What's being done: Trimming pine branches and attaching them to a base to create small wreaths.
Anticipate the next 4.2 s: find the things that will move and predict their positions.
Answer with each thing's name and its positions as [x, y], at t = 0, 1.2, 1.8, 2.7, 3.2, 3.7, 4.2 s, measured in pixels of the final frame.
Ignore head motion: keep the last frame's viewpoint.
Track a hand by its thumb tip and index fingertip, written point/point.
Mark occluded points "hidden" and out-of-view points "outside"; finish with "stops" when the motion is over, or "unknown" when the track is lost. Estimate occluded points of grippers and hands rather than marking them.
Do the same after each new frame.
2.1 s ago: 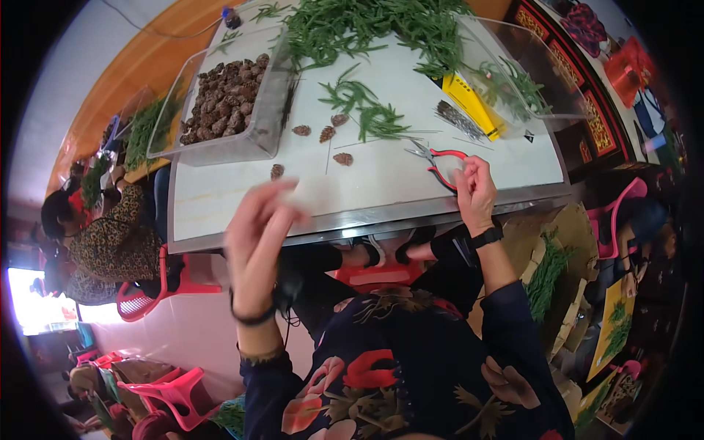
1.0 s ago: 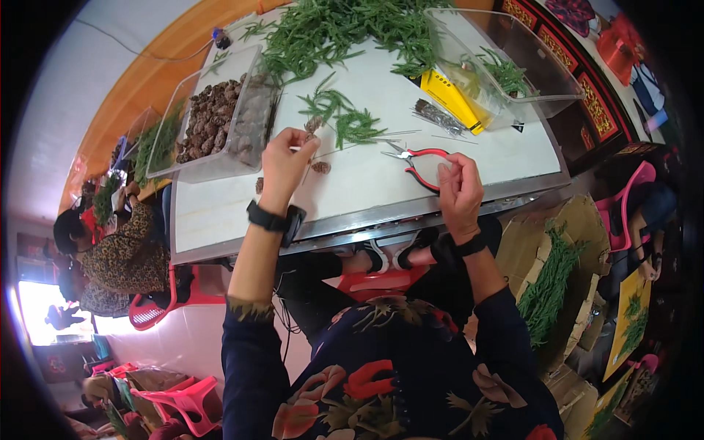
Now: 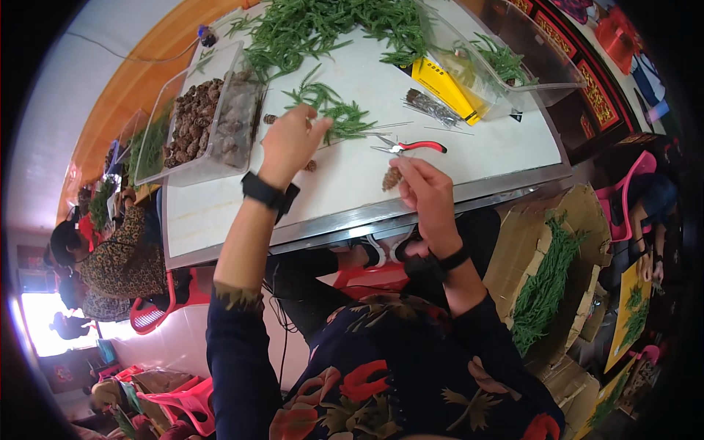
green pine sprig: [347, 121] [324, 106] [313, 181] [307, 203] [310, 211] [313, 219] [324, 220]
pine cone on wire: [392, 178] [391, 202] [343, 207] hidden hidden hidden hidden
left hand: [326, 123]/[313, 116] [305, 119]/[297, 109] [298, 203]/[294, 187] [296, 221]/[292, 212] [292, 230]/[294, 222] [291, 235]/[294, 229] [305, 236]/[316, 231]
right hand: [401, 166]/[390, 166] [400, 191]/[388, 189] [337, 199]/[330, 196] [330, 227]/[324, 219] [319, 253]/[316, 246] [330, 241]/[328, 237] [331, 239]/[329, 231]

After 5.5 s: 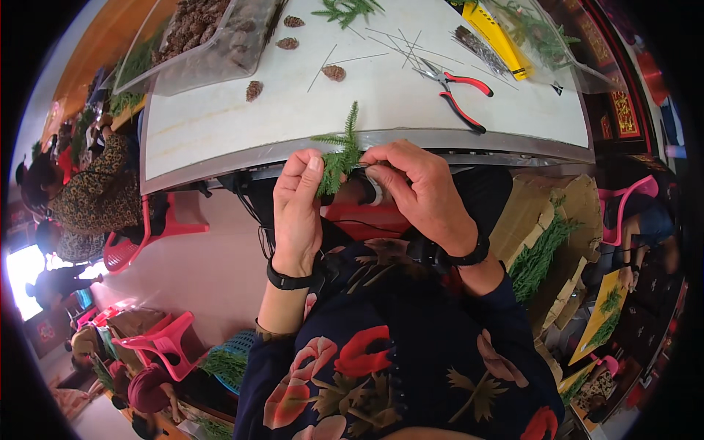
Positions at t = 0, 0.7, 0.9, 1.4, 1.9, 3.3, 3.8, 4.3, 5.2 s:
green pine sprig: [341, 156] [342, 159] [342, 159] [339, 168] [343, 161] [358, 183] [369, 209] [359, 197] [353, 249]
left hand: [313, 157]/[323, 156] [318, 155]/[321, 144] [317, 154]/[322, 146] [311, 157]/[319, 148] [321, 165]/[325, 154] [356, 183]/[359, 179] [348, 186]/[361, 180] [354, 188]/[358, 189] [339, 213]/[365, 203]
right hand: [377, 172]/[373, 159] [367, 172]/[363, 160] [366, 172]/[362, 160] [363, 179]/[360, 165] [359, 183]/[358, 164] [372, 167]/[371, 162] [372, 166]/[358, 166] [369, 177]/[362, 170] [367, 205]/[339, 202]

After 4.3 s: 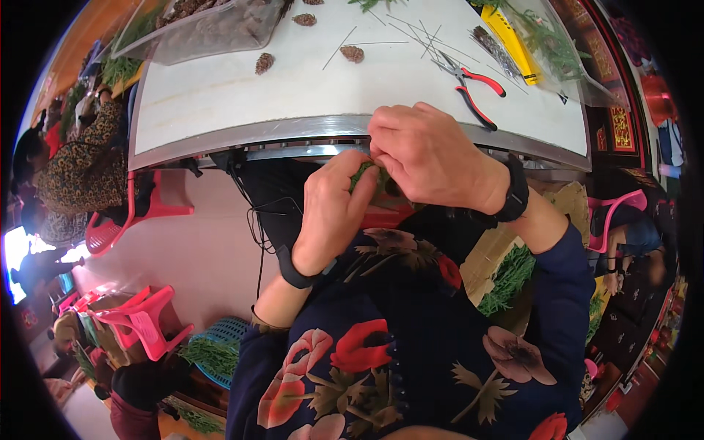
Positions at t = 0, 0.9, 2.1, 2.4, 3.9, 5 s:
green pine sprig: [374, 179] [372, 231] [357, 270] [357, 262] [360, 208] [352, 178]
pine cone on wire: hidden [346, 217] [337, 254] [337, 252] hidden [327, 175]
left hand: [369, 170]/[371, 171] [358, 192]/[385, 184] [346, 233]/[368, 213] [354, 226]/[366, 217] [357, 166]/[364, 166] [332, 140]/[336, 143]
right hand: [386, 159]/[381, 151] [389, 186]/[364, 180] [386, 233]/[351, 232] [389, 222]/[358, 221] [368, 173]/[357, 156] [469, 104]/[471, 85]

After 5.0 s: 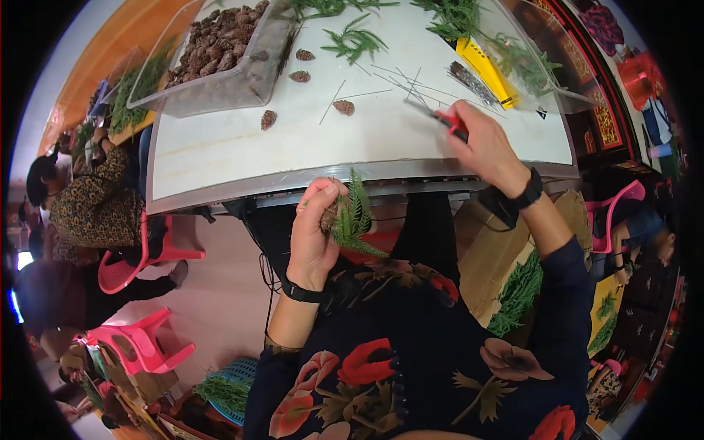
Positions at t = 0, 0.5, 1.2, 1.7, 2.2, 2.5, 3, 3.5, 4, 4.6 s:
red-handled pliers: [444, 120] [397, 181] [391, 187] [388, 184] [396, 189] [399, 182] [402, 186] [401, 190] [419, 168] [395, 203]
green pine sprig: [351, 220] [359, 229] [353, 211] [356, 244] [361, 223] [359, 237] [359, 261] [362, 256] [363, 222] [358, 217]
pine cone on wire: [329, 219] [334, 223] [334, 230] [334, 234] [346, 220] [337, 227] [342, 241] [345, 239] hidden hidden
left hand: [331, 188]/[334, 190] [339, 193]/[345, 193] [344, 196]/[345, 193] [345, 204]/[354, 206] [346, 196]/[353, 199] [344, 199]/[353, 202] [355, 217]/[368, 230] [358, 217]/[369, 227] [351, 194]/[359, 191] [344, 196]/[350, 192]
right hand: [450, 139]/[450, 121] [414, 195]/[397, 176] [409, 204]/[410, 185] [396, 191]/[382, 169] [406, 205]/[404, 185] [406, 193]/[399, 170] [413, 179]/[392, 164] [410, 189]/[397, 178] [414, 189]/[422, 177] [399, 226]/[404, 204]

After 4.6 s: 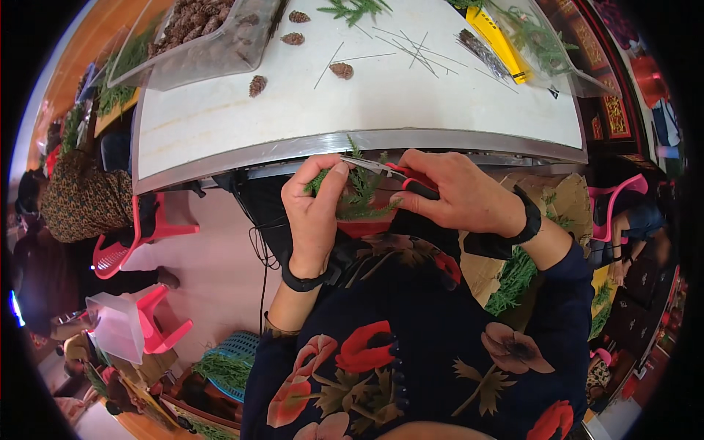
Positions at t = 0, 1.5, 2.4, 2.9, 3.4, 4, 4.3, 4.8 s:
red-handled pliers: [398, 176] [408, 154] [401, 176] [395, 181] [394, 182] [394, 166] [404, 172] [407, 162]
green pine sprig: [356, 190] [351, 172] [362, 187] [361, 188] [358, 191] [364, 185] [367, 183] [370, 181]
left hand: [342, 167]/[347, 162] [349, 165]/[350, 152] [349, 172]/[354, 163] [347, 173]/[352, 170] [341, 173]/[346, 172] [345, 178]/[353, 164] [352, 175]/[357, 158] [363, 180]/[365, 159]
right hand: [402, 202]/[408, 177] [414, 176]/[412, 144] [399, 204]/[397, 186] [401, 210]/[406, 189] [395, 206]/[402, 182] [400, 194]/[400, 174] [405, 194]/[409, 172] [412, 190]/[417, 169]

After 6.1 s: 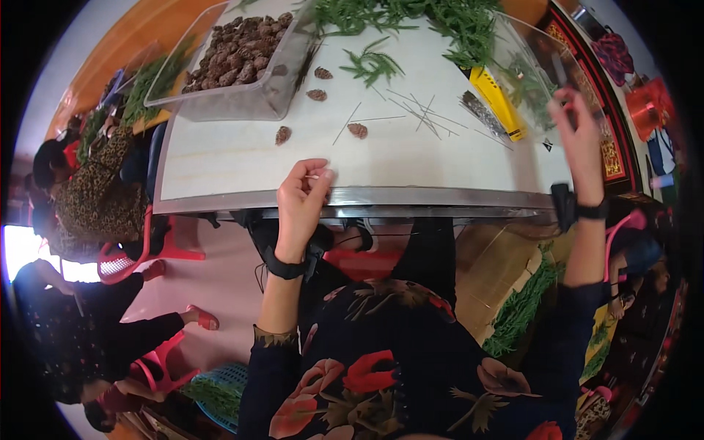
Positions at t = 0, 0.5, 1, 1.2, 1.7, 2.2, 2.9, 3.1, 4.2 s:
small brown pine cone: [283, 135] [283, 135] [283, 134] [283, 133] [284, 131] [313, 133] hidden hidden hidden
small brown pine cone: [322, 74] [322, 74] [322, 74] [326, 67] [337, 82] [337, 82] hidden hidden hidden
clear bin of pine cones: [239, 60] [239, 60] [239, 60] [239, 60] [239, 60] [239, 60] [238, 60] [235, 72] [234, 84]
left hand: [331, 173]/[328, 164] [264, 93]/[263, 88] [319, 102]/[320, 87] [319, 82]/[318, 73] [291, 139]/[288, 137] [290, 161]/[291, 141] [254, 152]/[233, 139] [257, 154]/[221, 138] [258, 156]/[213, 141]
right hand: [552, 107]/[559, 95] [453, 170]/[466, 144] [447, 167]/[462, 142] [447, 167]/[464, 142] [447, 166]/[468, 141] [452, 170]/[466, 143] [263, 104]/[260, 90] [272, 125]/[275, 115] [219, 34]/[220, 33]

